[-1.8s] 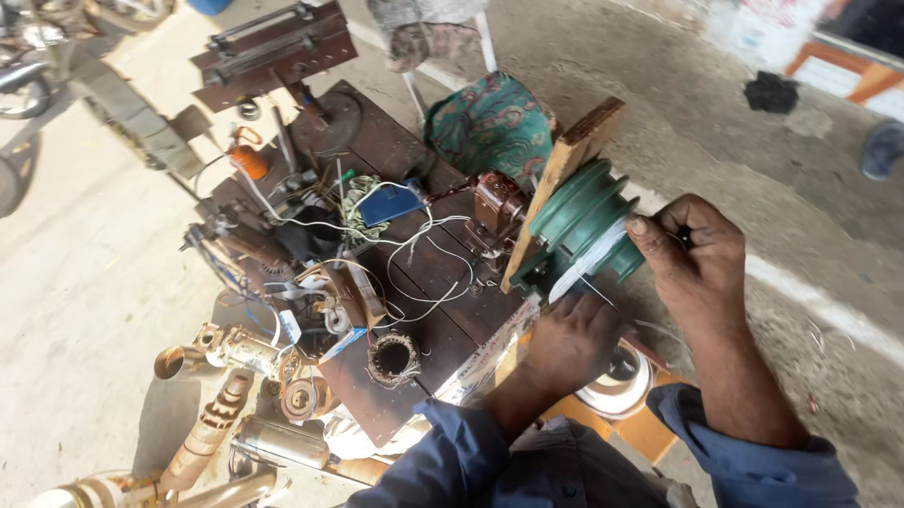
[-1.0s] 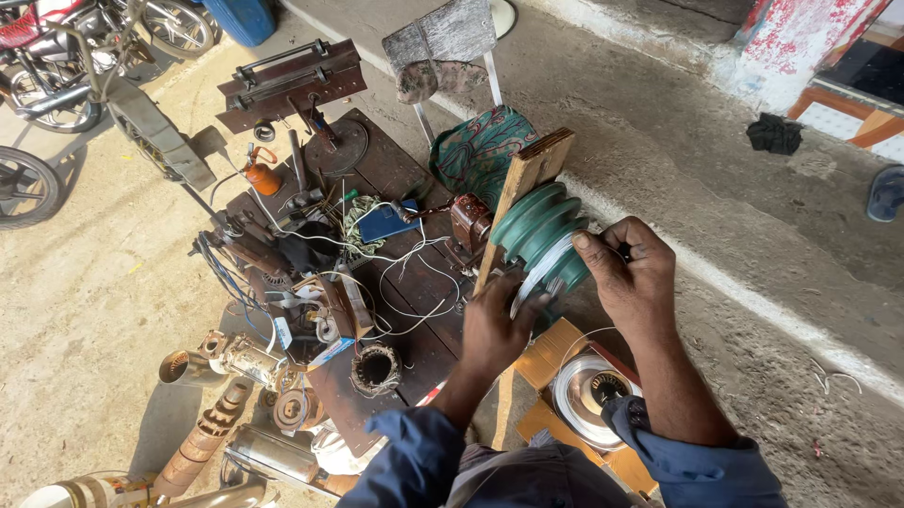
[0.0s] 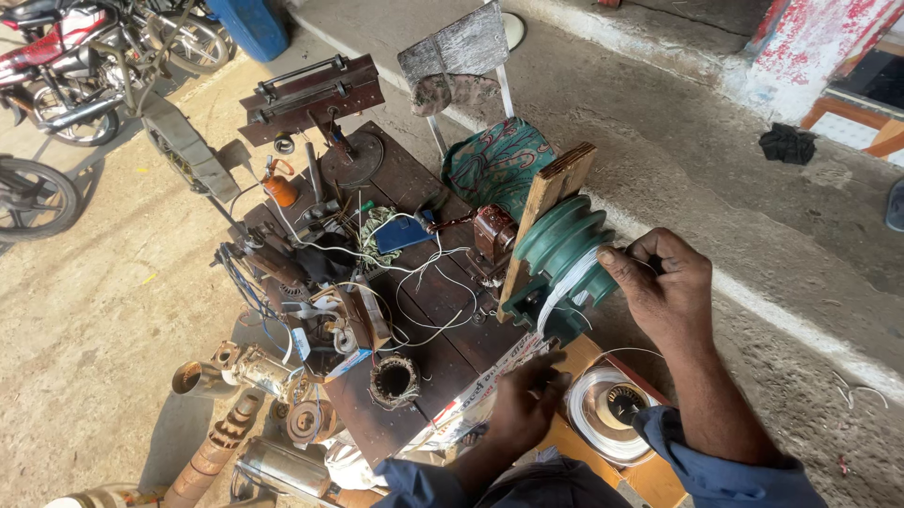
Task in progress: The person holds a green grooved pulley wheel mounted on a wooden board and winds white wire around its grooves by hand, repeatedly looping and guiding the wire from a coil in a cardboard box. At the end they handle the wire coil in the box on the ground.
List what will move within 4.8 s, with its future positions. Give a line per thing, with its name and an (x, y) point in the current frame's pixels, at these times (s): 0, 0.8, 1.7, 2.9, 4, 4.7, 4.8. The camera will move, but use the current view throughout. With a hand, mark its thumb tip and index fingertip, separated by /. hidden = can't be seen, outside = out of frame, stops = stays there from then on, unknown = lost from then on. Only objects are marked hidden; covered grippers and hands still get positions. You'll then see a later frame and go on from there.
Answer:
green grooved pulley on wooden board: (562, 248) (546, 223) (558, 252) (559, 254) (559, 257) (531, 259) (527, 260)
white winding wire: (569, 282) (568, 259) (576, 280) (578, 278) (568, 287) (573, 300) (576, 305)
left hand: (570, 374)/(552, 350) (509, 276)/(505, 190) (553, 304)/(545, 292) (551, 311)/(558, 313) (486, 244)/(483, 209) (558, 196)/(552, 199) (555, 197)/(548, 200)
right hand: (605, 256)/(632, 273) (593, 213)/(619, 215) (602, 229)/(616, 243) (599, 225)/(616, 234) (611, 236)/(616, 264) (568, 296)/(563, 293) (536, 329)/(538, 328)

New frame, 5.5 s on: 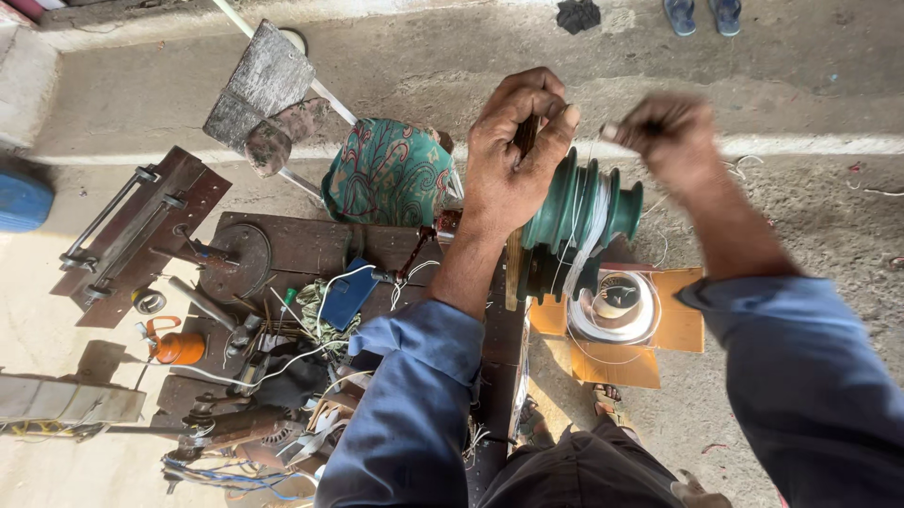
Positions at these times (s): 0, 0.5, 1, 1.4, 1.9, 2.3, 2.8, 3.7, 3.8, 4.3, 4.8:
white winding wire: (590, 233) (590, 234) (593, 235) (580, 242) (592, 237) (589, 231) (585, 236) (592, 238) (597, 237) (610, 239) (585, 240)
left hand: (574, 117)/(562, 124) (577, 103)/(559, 121) (575, 108)/(552, 129) (571, 101)/(556, 123) (576, 100)/(559, 123) (576, 100)/(561, 122) (575, 104)/(562, 124) (581, 106)/(566, 127) (589, 105)/(571, 128) (585, 109)/(567, 130) (581, 108)/(569, 121)
right hand: (607, 141)/(618, 142) (557, 324)/(562, 325) (563, 270)/(583, 251) (606, 200)/(619, 195) (543, 332)/(546, 336) (615, 140)/(626, 148) (570, 310)/(577, 313) (554, 386)/(567, 378) (546, 379)/(560, 369) (539, 307)/(547, 299) (567, 353)/(560, 349)

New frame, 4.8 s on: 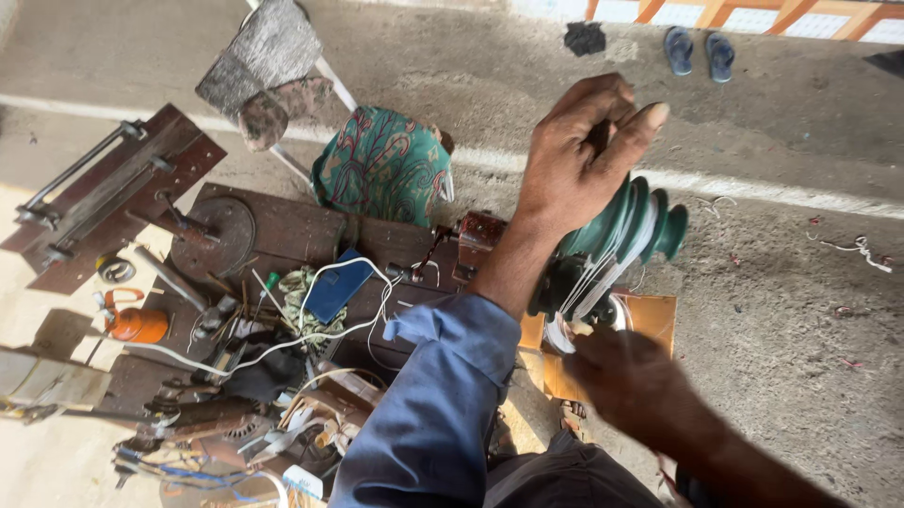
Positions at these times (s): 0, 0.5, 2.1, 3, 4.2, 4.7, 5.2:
green grooved pulley on wooden board: (605, 231) (612, 229) (614, 226) (616, 219) stops
white winding wire: (614, 257) (609, 249) (604, 244) (600, 245) (613, 240) (609, 240) (599, 246)
left hand: (658, 122)/(636, 134) (659, 118)/(629, 137) (655, 113)/(631, 131) stops
right hand: (584, 368)/(578, 364) (588, 223)/(591, 222) (620, 178)/(623, 168) (563, 288)/(570, 276) (686, 125)/(701, 131) (566, 346)/(566, 350) (580, 276)/(582, 266)

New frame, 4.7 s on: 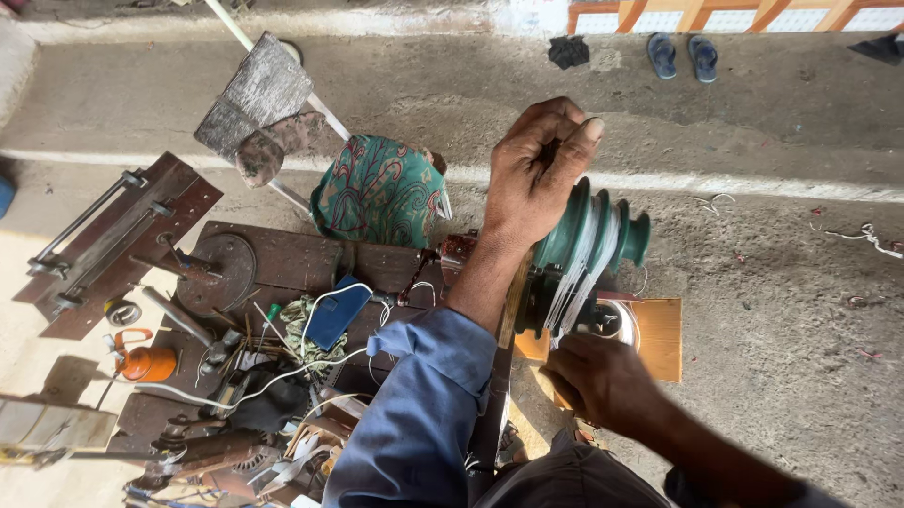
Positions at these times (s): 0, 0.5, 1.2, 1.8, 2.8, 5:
right hand: (550, 366)/(550, 371) (566, 293)/(570, 282) (564, 271)/(570, 236) (621, 150)/(638, 161) (548, 304)/(580, 267) (551, 346)/(551, 311)

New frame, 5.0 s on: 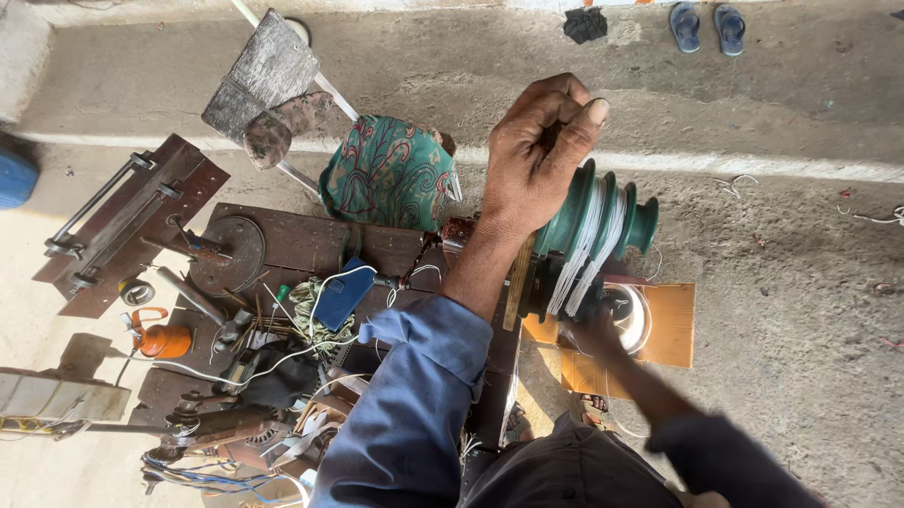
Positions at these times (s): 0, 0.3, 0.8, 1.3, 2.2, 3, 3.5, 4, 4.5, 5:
right hand: (553, 329)/(554, 294) (610, 267)/(622, 265) (543, 342)/(552, 351) (587, 182)/(588, 170) (561, 313)/(573, 293) (556, 329)/(557, 326) (619, 160)/(621, 157) (580, 308)/(592, 301) (561, 288)/(574, 249) (629, 140)/(650, 145)

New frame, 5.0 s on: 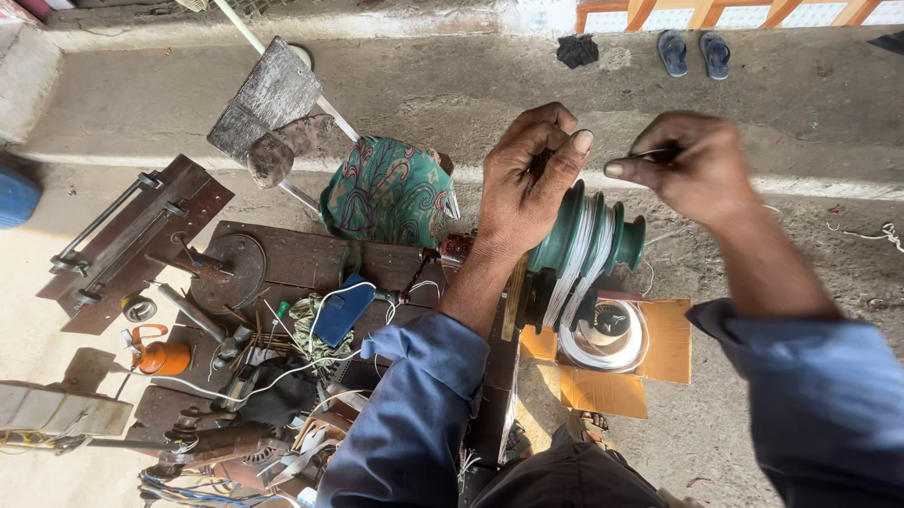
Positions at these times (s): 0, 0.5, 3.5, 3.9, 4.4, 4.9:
right hand: (616, 162)/(635, 167) (546, 366)/(551, 369) (546, 336)/(555, 331) (628, 172)/(654, 170) (537, 375)/(550, 377) (576, 237)/(580, 242)

